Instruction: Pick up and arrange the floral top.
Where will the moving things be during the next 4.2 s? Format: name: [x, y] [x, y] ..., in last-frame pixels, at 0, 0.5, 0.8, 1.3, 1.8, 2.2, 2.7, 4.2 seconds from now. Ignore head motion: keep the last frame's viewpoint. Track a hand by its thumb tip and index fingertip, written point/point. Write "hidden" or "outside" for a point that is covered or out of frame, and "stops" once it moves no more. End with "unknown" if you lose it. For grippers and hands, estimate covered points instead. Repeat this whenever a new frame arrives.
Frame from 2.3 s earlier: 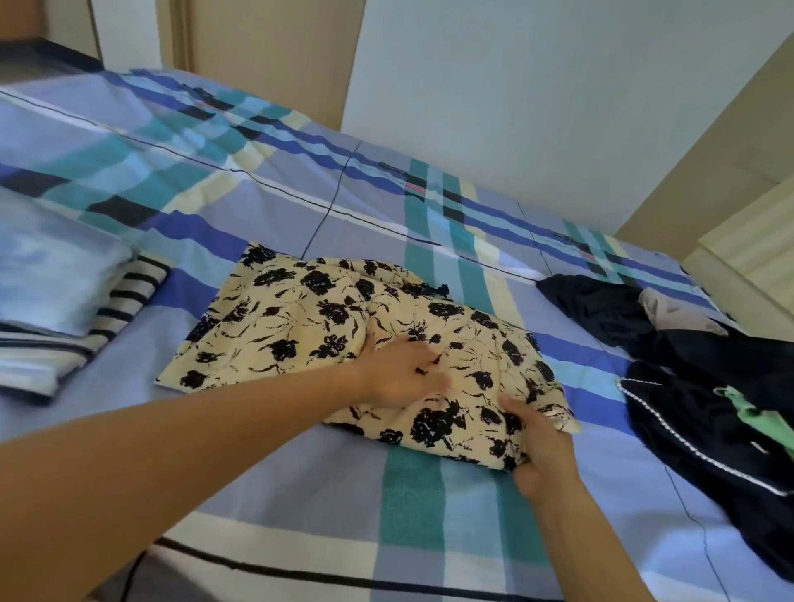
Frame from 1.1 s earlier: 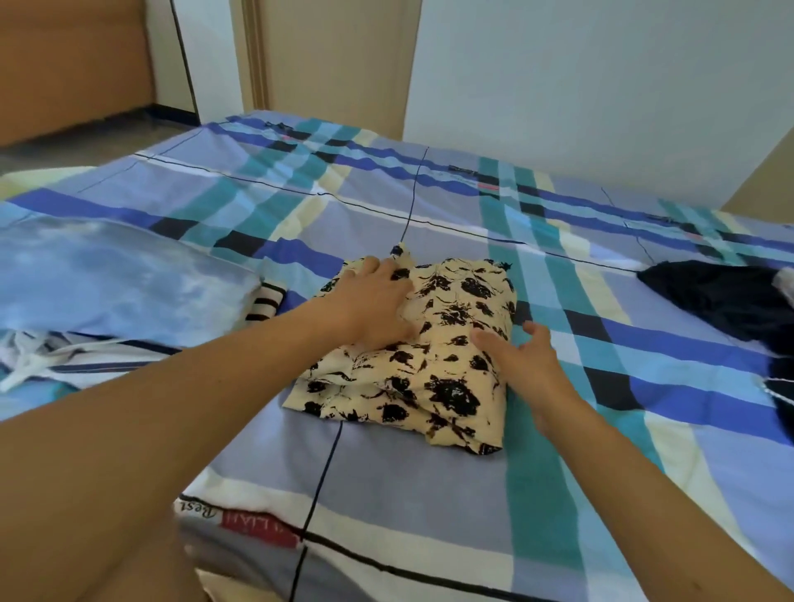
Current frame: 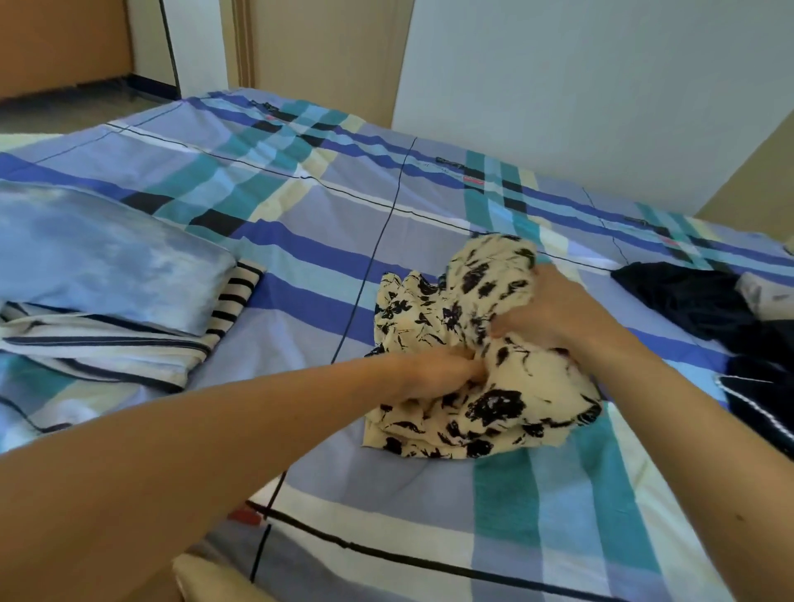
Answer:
cream top with black floral print: [478, 354] [398, 347] [398, 349] [409, 347] [434, 348] [463, 343] [466, 285] [52, 258]
left hand: [489, 375]/[489, 371] [381, 260]/[375, 267] [442, 315]/[449, 290] [425, 295]/[365, 245] [445, 344]/[400, 324] [481, 336]/[424, 332] [441, 234]/[388, 238] [83, 217]/[93, 196]
right hand: [483, 329]/[524, 280] [385, 331]/[388, 318] [363, 380]/[384, 333] [410, 388]/[406, 350] [469, 374]/[474, 363] [478, 381]/[505, 362] [516, 335]/[522, 298] [86, 244]/[139, 201]

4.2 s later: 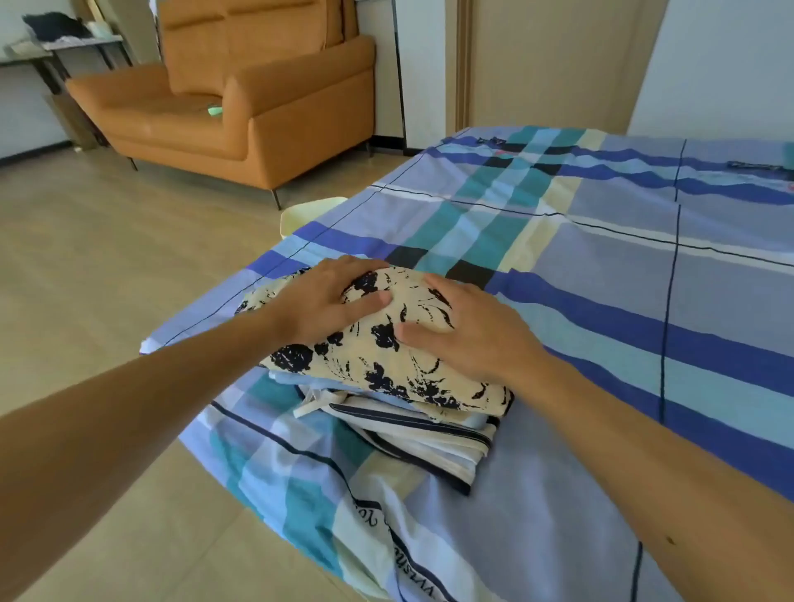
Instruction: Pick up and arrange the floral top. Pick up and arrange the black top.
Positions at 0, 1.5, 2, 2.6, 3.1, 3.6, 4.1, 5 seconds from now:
cream top with black floral print: [375, 341] [476, 367] stops
left hand: [389, 293]/[386, 266] [767, 309]/[736, 278] outside outside outside outside outside outside
right hand: [394, 323]/[425, 271] outside outside unknown

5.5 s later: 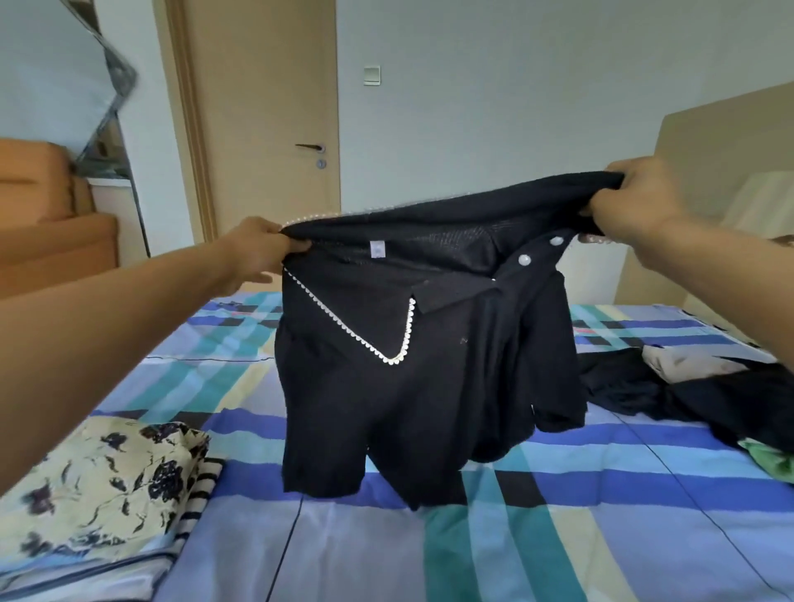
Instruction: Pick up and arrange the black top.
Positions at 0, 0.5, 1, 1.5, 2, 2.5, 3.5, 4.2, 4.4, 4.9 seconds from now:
black top with white-trimmed collar: [422, 348] [388, 392] [415, 395] [485, 354] [472, 375] [475, 333] [453, 459] [453, 546] [453, 543] [489, 534]
left hand: [308, 247]/[303, 256] [381, 200]/[375, 220] [376, 254]/[381, 246] [315, 229]/[326, 234] [352, 266]/[362, 259] [347, 192]/[347, 201] [369, 299]/[345, 262] outside/[412, 508] [438, 564]/[414, 506] [453, 521]/[419, 517]
right hand: [597, 215]/[586, 210] [544, 337]/[522, 314] [455, 348]/[454, 342] [616, 211]/[602, 216] [587, 277]/[571, 262] [617, 229]/[601, 214] [528, 269]/[539, 271] [553, 478]/[556, 462] [584, 468]/[624, 468] [614, 441]/[624, 436]

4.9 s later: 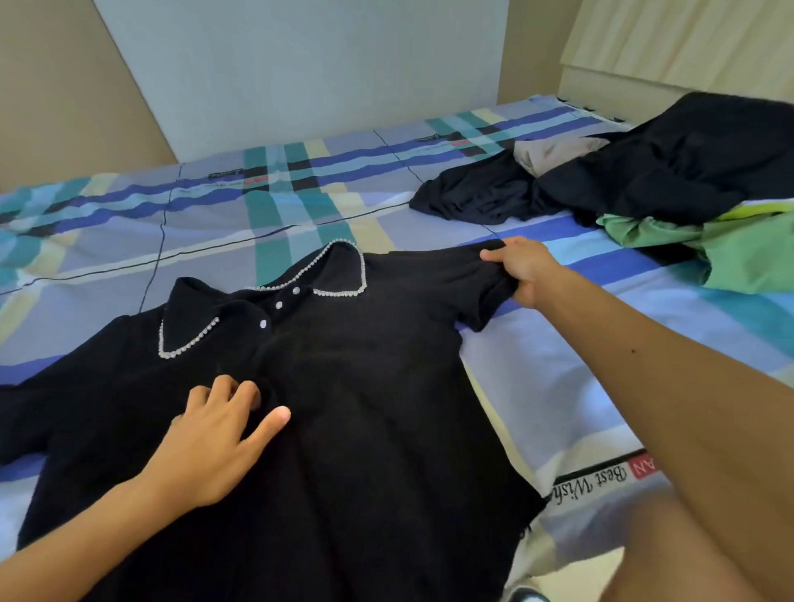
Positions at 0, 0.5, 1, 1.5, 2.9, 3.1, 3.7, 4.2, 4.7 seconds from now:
black top with white-trimmed collar: [304, 428] [324, 423] [303, 419] [280, 417] [263, 442] [263, 444] [270, 448] [270, 450] [270, 456]
left hand: [284, 413]/[262, 414] [326, 382]/[303, 364] [485, 395]/[460, 343] [442, 416]/[440, 391] [16, 378]/[22, 395] [8, 373]/[2, 382] [18, 403]/outside [29, 395]/[20, 409] [117, 311]/[113, 294]
right hand: [478, 256]/[489, 248] [463, 276]/[488, 288] [473, 299]/[482, 269] [376, 253]/[374, 192] [202, 444]/[197, 390] stops

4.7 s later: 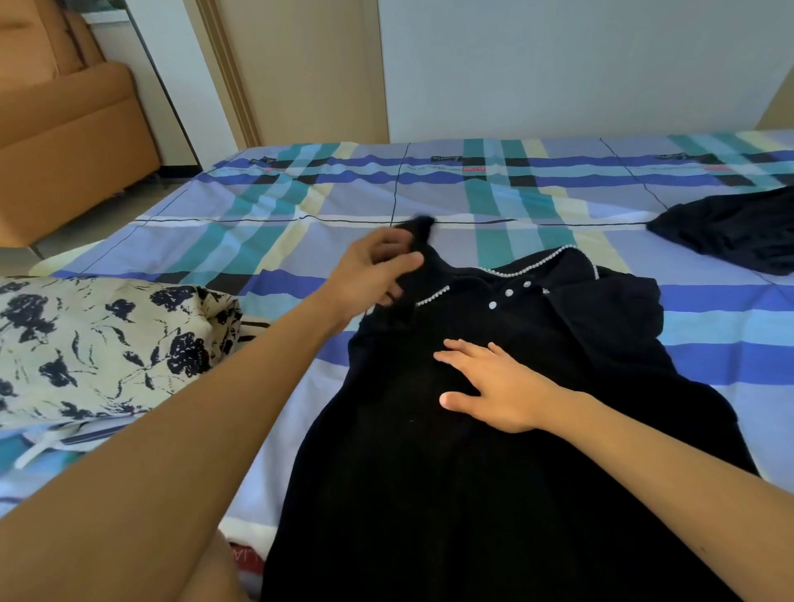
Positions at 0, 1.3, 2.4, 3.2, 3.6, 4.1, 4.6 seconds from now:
black top with white-trimmed collar: [496, 428] [496, 377] [499, 433] [512, 423] [514, 420] [464, 441] [414, 405]
left hand: [417, 259]/[411, 244] [419, 218]/[432, 192] [406, 319]/[365, 320] [494, 325]/[467, 283] [619, 426]/[574, 381] [506, 336]/[490, 330] [388, 320]/[373, 304]
right hand: [440, 394]/[434, 348] [578, 217]/[582, 194] [614, 339]/[629, 340] [647, 356]/[666, 330] [667, 391]/[682, 323] [534, 407]/[500, 311] [492, 542]/[444, 479]

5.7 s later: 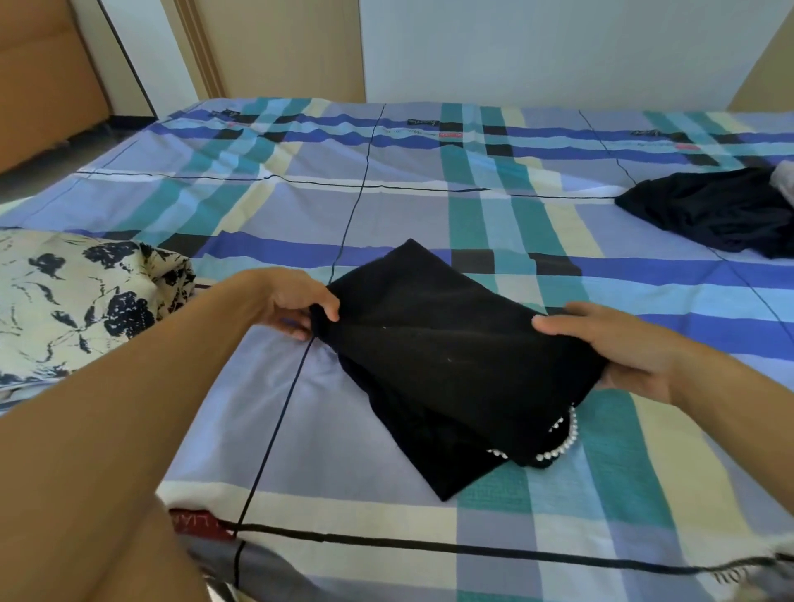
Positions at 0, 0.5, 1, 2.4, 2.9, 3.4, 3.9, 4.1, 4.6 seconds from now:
cream top with black floral print: [81, 300] [81, 300] [81, 300] [81, 300] [81, 300] outside outside outside outside
black top with white-trimmed collar: [453, 360] [471, 362] [199, 174] [70, 331] [28, 337] [25, 368] [47, 351] [39, 291] [82, 286]
left hand: [337, 317]/[333, 309] [399, 297]/[385, 297] outside [24, 268]/[26, 254] outside outside outside outside outside
right hand: [530, 328]/[534, 317] [543, 348]/[551, 292] [255, 67]/[287, 65] [64, 286]/[112, 256] [32, 257]/[87, 207] [59, 303]/[123, 258] [104, 326]/[128, 277] [118, 266]/[123, 236] [127, 256]/[205, 194]

